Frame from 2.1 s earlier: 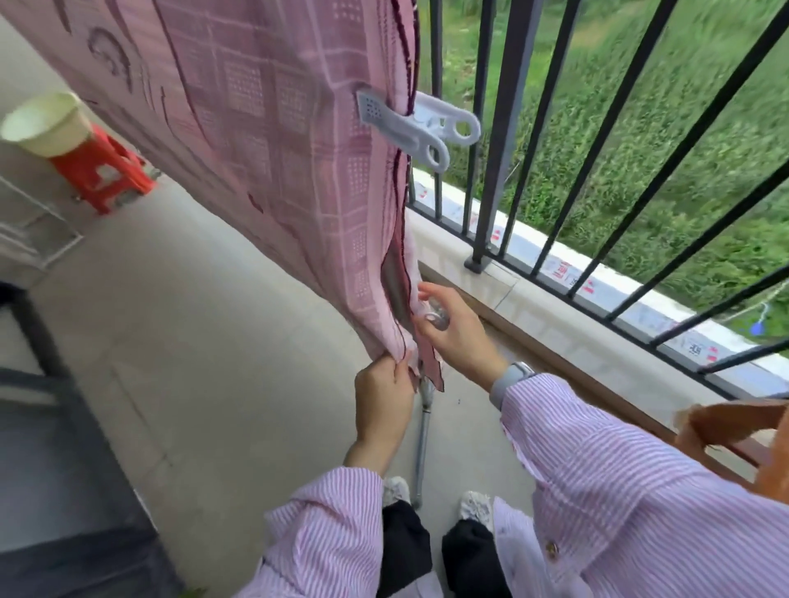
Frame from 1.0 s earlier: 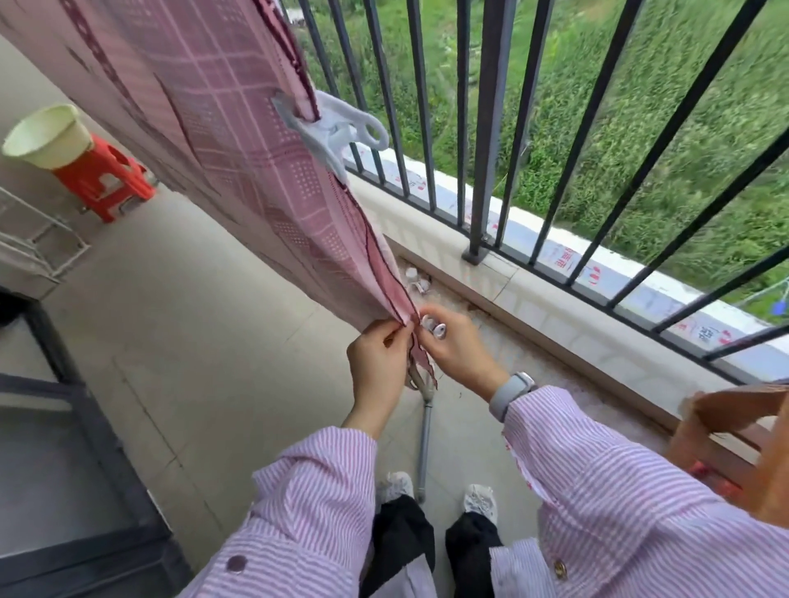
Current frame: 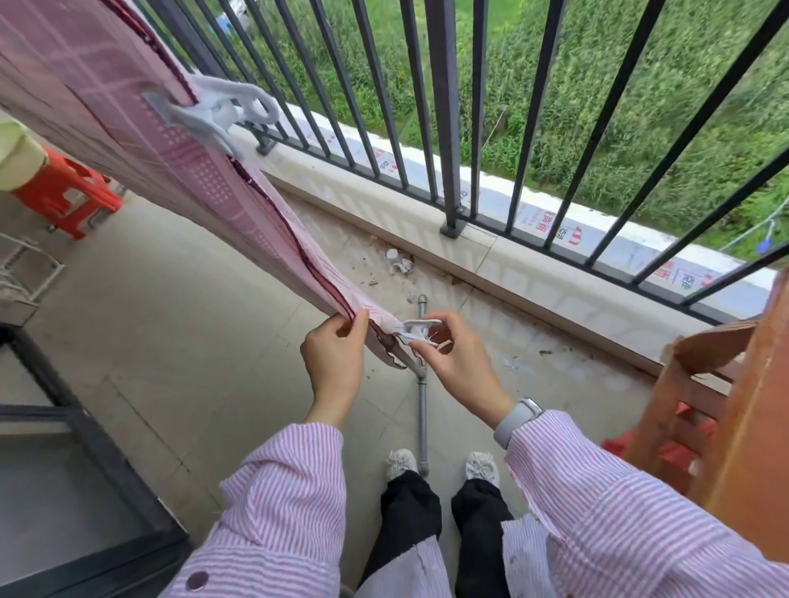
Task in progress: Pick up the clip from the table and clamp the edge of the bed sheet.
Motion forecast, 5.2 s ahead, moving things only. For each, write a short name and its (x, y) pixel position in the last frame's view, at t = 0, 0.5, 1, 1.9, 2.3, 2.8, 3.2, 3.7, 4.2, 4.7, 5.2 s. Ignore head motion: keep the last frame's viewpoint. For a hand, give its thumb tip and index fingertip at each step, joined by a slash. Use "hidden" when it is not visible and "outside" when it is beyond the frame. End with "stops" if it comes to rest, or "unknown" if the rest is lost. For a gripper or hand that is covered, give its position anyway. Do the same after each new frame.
white plastic clip: (420, 332) (393, 332) (373, 327) (373, 327) (373, 327) (373, 327) hidden hidden hidden hidden hidden
white plastic clip: hidden hidden hidden outside outside (368, 450) outside outside outside outside outside
pink patterned bed sheet: (154, 142) (141, 138) outside stops
left hand: (361, 309)/(361, 344) (364, 303)/(366, 321) (370, 346)/(362, 319) outside outside (297, 437)/(300, 392) outside outside outside outside outside
right hand: (411, 340)/(419, 321) (398, 338)/(402, 328) (395, 365)/(421, 328) outside outside (358, 455)/(368, 438) outside outside outside outside outside

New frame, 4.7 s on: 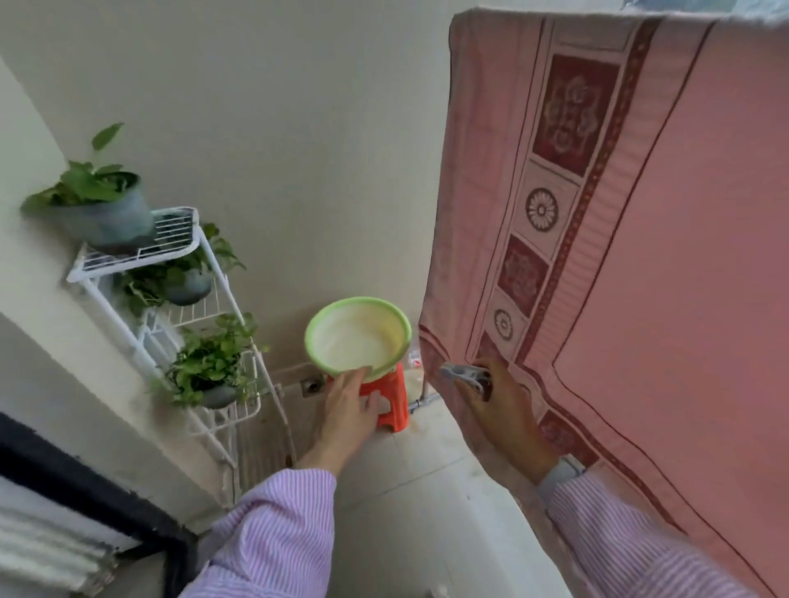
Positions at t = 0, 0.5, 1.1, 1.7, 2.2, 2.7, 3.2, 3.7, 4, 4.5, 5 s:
white plastic clip: (466, 377) (454, 223) (455, 198) (461, 180) (467, 181) (460, 180) (459, 189) (452, 188) (455, 167) (454, 139) (449, 124)
pink patterned bed sheet: (629, 271) (629, 271) (518, 144) (499, 139) (503, 124) (505, 126) (508, 133) (494, 130) (500, 132) (502, 134) (507, 130)
left hand: (373, 390)/(368, 364) (411, 213)/(412, 204) (442, 187)/(440, 187) (443, 188)/(448, 190) (466, 145)/(479, 147) (463, 141)/(467, 144) (452, 142)/(458, 147) (451, 141)/(457, 143) (455, 146)/(455, 145) (457, 150)/(463, 143) (455, 159)/(458, 158)
right hand: (450, 376)/(464, 369) (442, 215)/(452, 207) (441, 181)/(453, 184) (441, 170)/(447, 167) (454, 168)/(449, 168) (447, 169)/(443, 166) (447, 181)/(452, 165) (436, 176)/(456, 154) (435, 152)/(450, 153) (437, 132)/(446, 122) (431, 118)/(439, 103)

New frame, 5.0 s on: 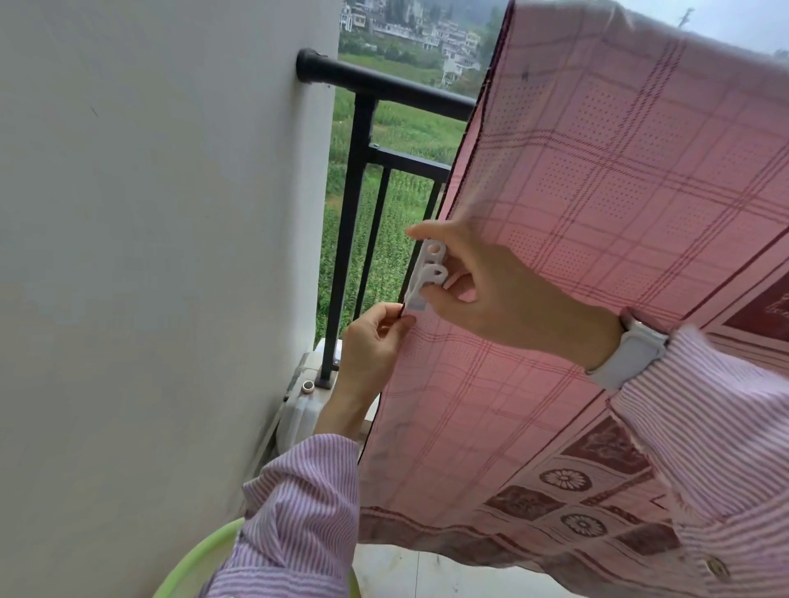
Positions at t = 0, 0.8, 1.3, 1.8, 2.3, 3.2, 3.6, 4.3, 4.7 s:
white plastic clip: (427, 274) (399, 302) (395, 311) stops
pink patterned bed sheet: (592, 277) (573, 349) (599, 280) outside stops
left hand: (412, 317)/(415, 313) (393, 331)/(394, 323) (386, 334)/(386, 327) (426, 394)/(397, 366) outside outside outside outside outside
right hand: (414, 286)/(402, 238) (391, 297)/(375, 280) (403, 300)/(406, 297) (528, 400)/(512, 363) outside outside outside outside outside

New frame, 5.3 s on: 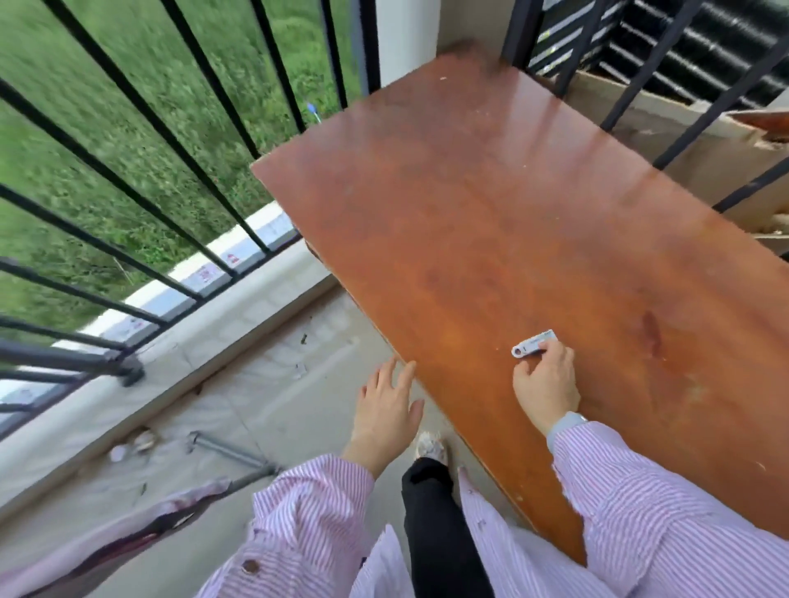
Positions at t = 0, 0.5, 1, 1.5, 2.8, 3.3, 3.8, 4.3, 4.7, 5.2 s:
white plastic clip: (534, 344) (526, 345) (366, 431) outside hidden hidden hidden hidden hidden hidden
left hand: (420, 393)/(411, 355) (437, 414)/(432, 372) (355, 436)/(344, 396) outside unknown
right hand: (528, 362)/(538, 347) (517, 352)/(522, 344) (384, 416)/(375, 409) outside unknown

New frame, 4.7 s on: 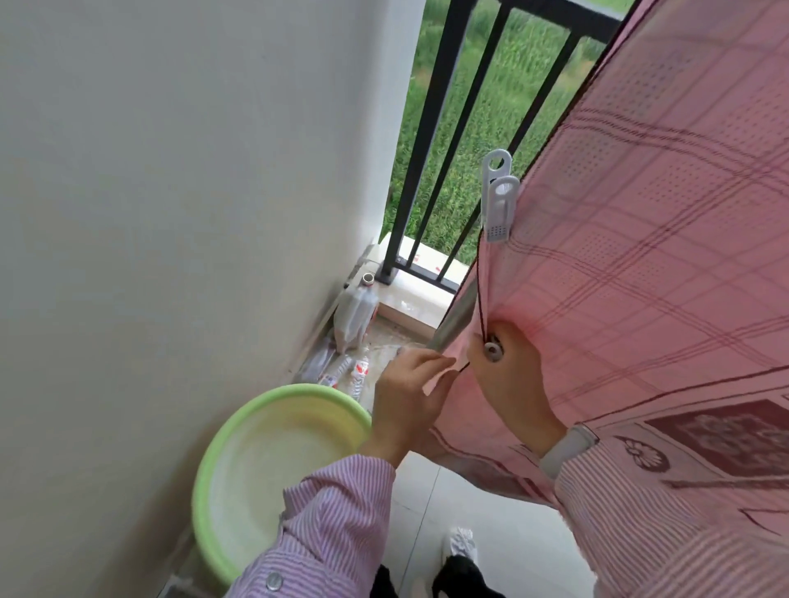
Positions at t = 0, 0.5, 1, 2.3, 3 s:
white plastic clip: (493, 349) (500, 351) (466, 365) (408, 304) (419, 311)
pink patterned bed sheet: (635, 284) (656, 279) (638, 284) (637, 282) (637, 264)
left hand: (450, 364)/(448, 356) (448, 296)/(458, 297) (431, 315)/(444, 308) (415, 327)/(418, 326) (417, 326)/(421, 325)
right hand: (472, 334)/(480, 350) (480, 333)/(483, 343) (457, 345)/(445, 308) (412, 313)/(411, 289) (409, 298)/(416, 294)

